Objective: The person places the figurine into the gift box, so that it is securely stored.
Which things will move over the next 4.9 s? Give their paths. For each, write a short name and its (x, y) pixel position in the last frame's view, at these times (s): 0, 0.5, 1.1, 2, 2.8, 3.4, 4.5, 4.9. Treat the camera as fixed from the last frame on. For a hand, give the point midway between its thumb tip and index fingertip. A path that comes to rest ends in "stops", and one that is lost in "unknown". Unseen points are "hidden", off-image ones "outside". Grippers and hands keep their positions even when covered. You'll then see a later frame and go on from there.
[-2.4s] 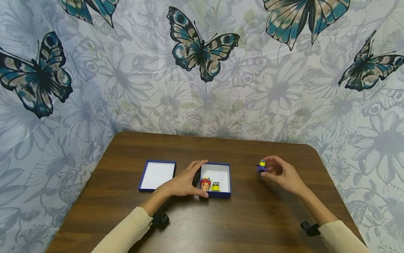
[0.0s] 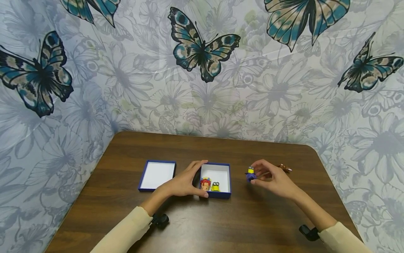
yellow and blue minion figurine: (251, 174) (248, 175) (243, 179) (231, 182) (226, 179) (225, 182) (223, 184) (223, 185)
right hand: (246, 174) (244, 176) (238, 179) (228, 181) (222, 180) (220, 182) (219, 184) (218, 186)

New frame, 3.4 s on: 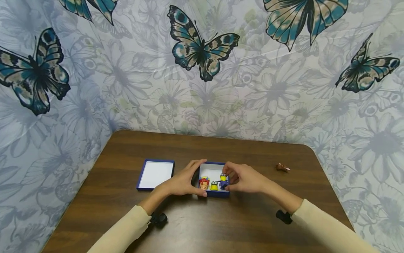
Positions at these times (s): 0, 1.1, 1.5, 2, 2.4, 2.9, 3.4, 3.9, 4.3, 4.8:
right hand: (219, 181) (218, 184) (217, 185) (216, 186) (219, 179) (230, 170) (252, 165) (273, 157) (281, 162) (277, 167)

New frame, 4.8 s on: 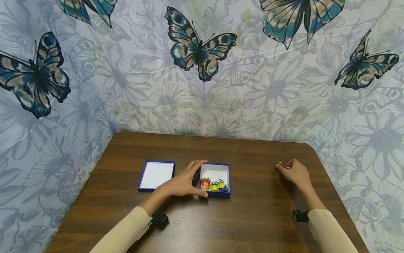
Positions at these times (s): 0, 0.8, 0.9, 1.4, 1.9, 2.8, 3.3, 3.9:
small brown figurine: (283, 166) (282, 165) (282, 165) (281, 163) (281, 163) (275, 162) (274, 162) (271, 162)
right hand: (277, 166) (274, 164) (274, 164) (272, 162) (271, 162) (267, 162) stops

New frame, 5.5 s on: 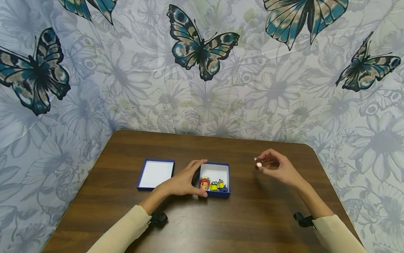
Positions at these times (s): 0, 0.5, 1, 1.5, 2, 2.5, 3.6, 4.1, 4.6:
small brown figurine: (259, 162) (253, 165) (249, 166) (244, 167) (238, 168) (233, 170) (225, 170) (222, 171) (219, 173)
right hand: (254, 164) (247, 166) (244, 167) (239, 167) (233, 169) (227, 171) (220, 171) (217, 171) (214, 173)

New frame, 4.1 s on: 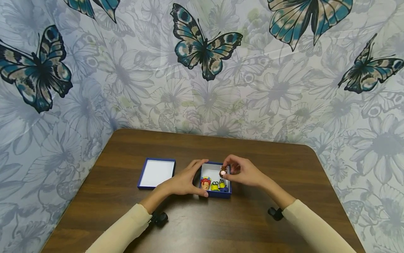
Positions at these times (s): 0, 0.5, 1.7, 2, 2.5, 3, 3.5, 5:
small brown figurine: (223, 171) (220, 173) (216, 173) (215, 174) stops
left hand: (203, 176) (204, 176) (204, 176) (203, 176) (204, 176) (204, 175) (201, 175) (162, 175)
right hand: (218, 171) (215, 173) (211, 173) (210, 174) (211, 174) (215, 172) (225, 170) (211, 170)

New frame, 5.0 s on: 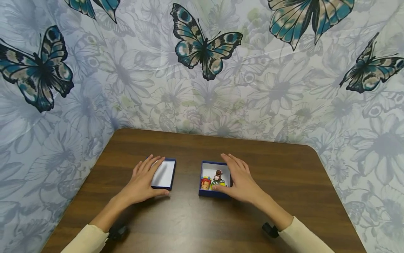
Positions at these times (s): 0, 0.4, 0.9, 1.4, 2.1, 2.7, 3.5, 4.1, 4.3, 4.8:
blue and white box lid: (158, 174) (158, 174) (158, 174) (158, 174) (156, 174) (156, 173) (164, 168) (183, 168) (190, 168) (206, 172)
left hand: (162, 175) (154, 174) (147, 174) (147, 173) (147, 173) (147, 172) (154, 168) (172, 167) (177, 168) (191, 170)
right hand: (211, 170) (194, 171) (174, 173) (164, 172) (163, 173) (163, 171) (172, 165) (192, 167) (198, 167) (215, 171)

